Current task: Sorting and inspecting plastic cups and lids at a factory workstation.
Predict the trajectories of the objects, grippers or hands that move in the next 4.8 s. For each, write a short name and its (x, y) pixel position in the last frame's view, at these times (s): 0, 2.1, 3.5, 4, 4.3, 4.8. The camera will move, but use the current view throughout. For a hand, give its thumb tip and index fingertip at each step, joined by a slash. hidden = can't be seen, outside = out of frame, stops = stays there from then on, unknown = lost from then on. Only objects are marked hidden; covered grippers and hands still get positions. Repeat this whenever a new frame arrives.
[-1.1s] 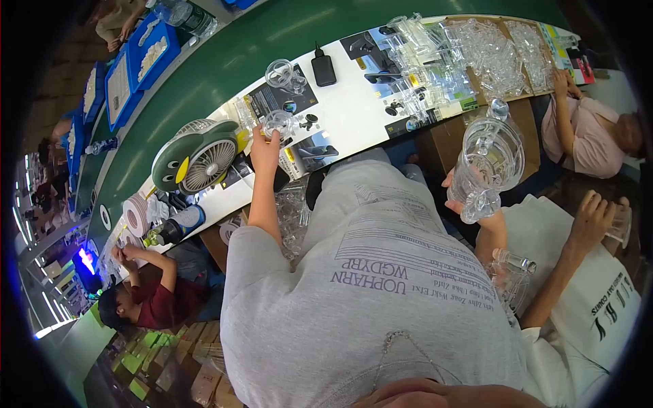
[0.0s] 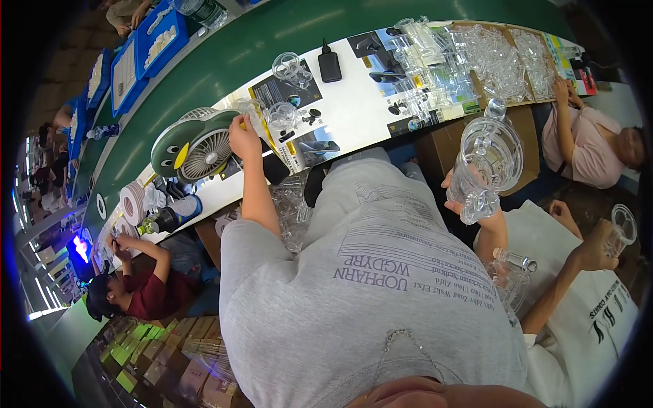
clear plastic cup-shaped housing: (487, 163) (413, 107) (451, 137) (443, 168) (460, 180) (457, 196)
clear plastic cup-shaped housing: (510, 278) (515, 289) (475, 231) (431, 245) (440, 257) (450, 266)
clear plastic cup-shaped housing: (618, 230) (618, 230) (618, 230) (618, 230) (618, 230) (535, 175)
left hand: (247, 115)/(244, 117) (493, 285)/(507, 286) (463, 226)/(470, 222) (497, 155)/(500, 162) (483, 128)/(490, 110) (506, 179)/(525, 146)
right hand: (448, 206)/(453, 174) (282, 99)/(292, 88) (414, 166)/(418, 149) (415, 203)/(429, 183) (431, 204)/(443, 182) (439, 220)/(457, 196)

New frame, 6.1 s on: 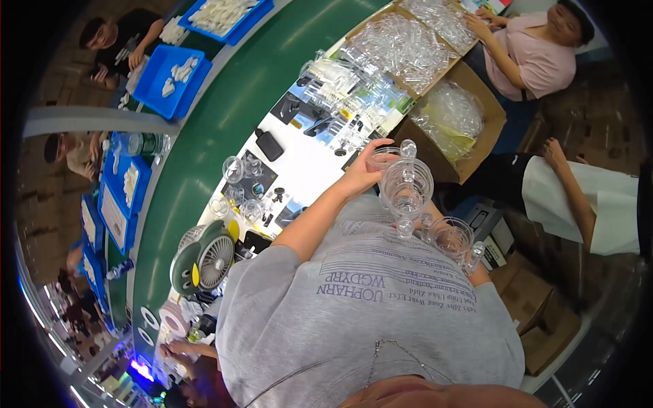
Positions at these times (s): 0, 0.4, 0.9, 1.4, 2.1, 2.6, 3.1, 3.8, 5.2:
clear plastic cup-shaped housing: (406, 190) (395, 192) (388, 225) (380, 213) (392, 171) (470, 205) (494, 285) (405, 347) (362, 381)
clear plastic cup-shaped housing: (451, 240) (455, 233) (451, 242) (440, 248) (421, 242) (432, 269) (458, 324) (497, 320) (437, 346)
clear plastic cup-shaped housing: (385, 161) (395, 164) (425, 170) (464, 186) (482, 170) (497, 247) (489, 323) (403, 357) hidden
left hand: (393, 175)/(393, 142) (382, 165)/(389, 147) (379, 184)/(383, 161) (410, 177)/(419, 164) (397, 175)/(400, 173) (435, 266)/(445, 257) (474, 315)/(473, 315) (512, 307)/(507, 306) (443, 365)/(444, 362)
right hand: (393, 222)/(389, 186) (394, 232)/(388, 188) (404, 202)/(403, 179) (416, 186)/(430, 166) (423, 177)/(440, 163) (442, 224)/(463, 222) (474, 288)/(475, 282) (407, 332)/(396, 337) (378, 375)/(371, 373)

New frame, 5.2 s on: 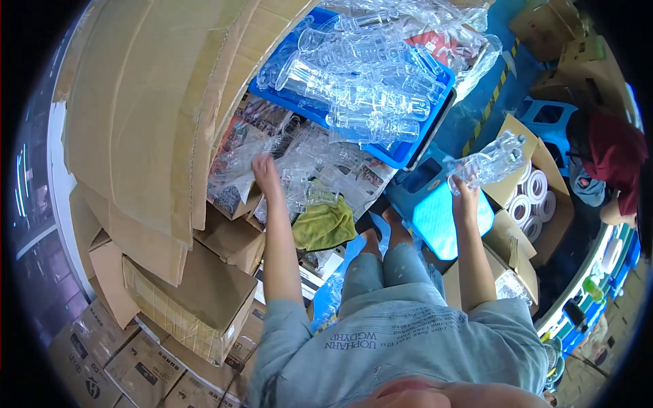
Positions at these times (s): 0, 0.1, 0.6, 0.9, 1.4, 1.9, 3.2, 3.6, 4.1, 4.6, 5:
clear plastic cup-shaped housing: (490, 163) (495, 147) (492, 120) (491, 128) (439, 133) (313, 133) (302, 103) (405, 86) (381, 102) (381, 111) (390, 113)
clear plastic cup-shaped housing: (304, 194) (304, 194) (304, 194) (304, 194) (304, 194) (304, 194) (304, 194) (304, 194) (311, 188) (309, 206) (298, 105)
clear plastic cup-shaped housing: hidden hidden hidden hidden hidden hidden hidden (433, 69) (414, 84) (412, 96) (412, 96)
blue tray of clear plastic parts: (352, 87) (352, 87) (348, 90) (338, 106) (294, 156) (246, 197) (258, 170) (236, 173) stops
left hand: (268, 157)/(264, 153) (276, 111)/(272, 109) (296, 104)/(283, 93) (293, 129)/(276, 115) (260, 188)/(248, 184) (242, 235)/(237, 229) (226, 219)/(230, 213) (237, 222)/(245, 219) (287, 196)/(288, 194) (285, 212)/(288, 212) (271, 136)/(273, 134)
right hand: (457, 177)/(462, 165) (458, 152)/(467, 139) (457, 113)/(463, 104) (453, 121)/(466, 109) (394, 137)/(409, 115) (289, 152)/(298, 137) (316, 138)/(327, 113) (412, 111)/(430, 84) (405, 121)/(414, 97) (397, 131)/(411, 109) (406, 138)/(418, 118)

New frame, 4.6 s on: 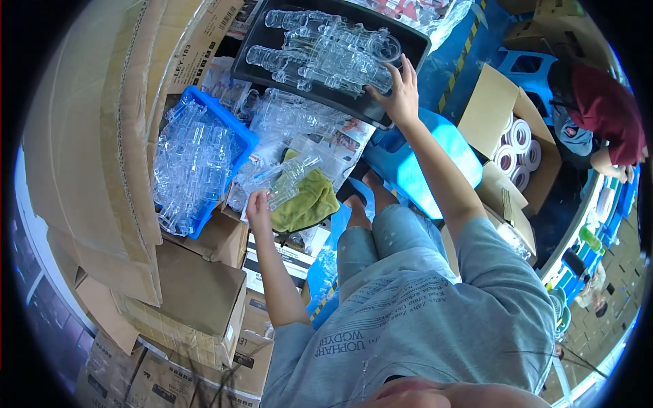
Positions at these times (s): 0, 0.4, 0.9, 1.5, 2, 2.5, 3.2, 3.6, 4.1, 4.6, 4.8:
clear plastic cup-shaped housing: (286, 182) (255, 72) (294, 35) (283, 47) (283, 47) (283, 47) (283, 47) (283, 47) hidden hidden hidden
clear plastic cup-shaped housing: (296, 112) (296, 112) (296, 112) (296, 112) (287, 123) (329, 134) (324, 11) (336, 16) hidden hidden hidden
left hand: (261, 192)/(264, 192) (231, 112)/(233, 109) (308, 53)/(310, 48) (261, 161)/(260, 159) (260, 143)/(265, 141) (298, 149)/(293, 137) (302, 162)/(296, 148) (285, 207)/(280, 194) (351, 232)/(347, 204) (461, 301)/(468, 286) (469, 322)/(474, 315)
right hand: (372, 87)/(386, 62) (383, 95)/(395, 72) (390, 122)/(390, 110) (318, 139)/(317, 111) (317, 149)/(315, 123) (366, 166)/(370, 131) (364, 30)/(363, 5) (369, 19)/(377, 1) (383, 240)/(380, 229) (401, 301)/(401, 298) (409, 328)/(411, 324)

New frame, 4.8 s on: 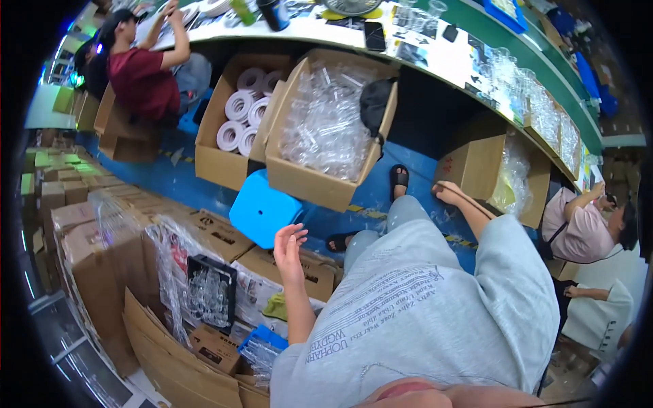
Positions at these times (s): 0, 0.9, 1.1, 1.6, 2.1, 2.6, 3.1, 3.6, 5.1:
clear plastic cup-shaped housing: (434, 14) (434, 14) (434, 14) (434, 13) (455, 9) (525, 72) (540, 49) (499, 22) (491, 18)
left hand: (292, 235)/(289, 224) (453, 57)/(454, 53) (438, 44)/(438, 41) (409, 19)/(408, 17) (422, 13)/(423, 13) (484, 31)/(485, 33) (495, 40)/(496, 39) (490, 54)/(490, 42) (481, 47)/(478, 35)
right hand: (438, 193)/(435, 189) (490, 145)/(487, 137) (483, 115)/(480, 107) (428, 35)/(439, 25) (435, 21)/(445, 18) (503, 83)/(506, 83) (512, 59)/(517, 53) (533, 87)/(535, 83) (528, 42)/(541, 37)

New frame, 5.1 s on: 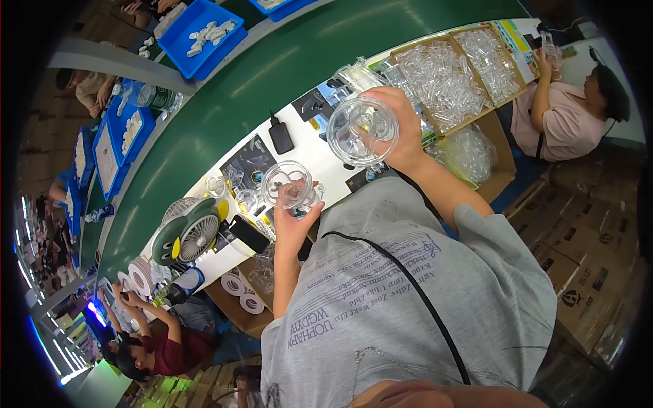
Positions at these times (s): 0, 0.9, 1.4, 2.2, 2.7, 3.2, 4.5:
clear plastic cup-shaped housing: (290, 188) (197, 237) (191, 233) (200, 243) (213, 229) (219, 220) (291, 164)
clear plastic cup-shaped housing: (362, 131) (289, 243) (296, 252) (300, 260) (309, 256) (311, 258) (285, 210)
left hand: (323, 205)/(305, 185) (308, 242)/(294, 214) (317, 246)/(301, 227) (313, 242)/(297, 229) (320, 243)/(303, 229) (319, 247)/(305, 226) (309, 223)/(288, 203)
right hand: (359, 129)/(368, 97) (293, 207)/(259, 161) (289, 186)/(258, 147) (288, 209)/(245, 162) (291, 216)/(245, 152) (290, 219)/(241, 154) (301, 164)/(307, 148)

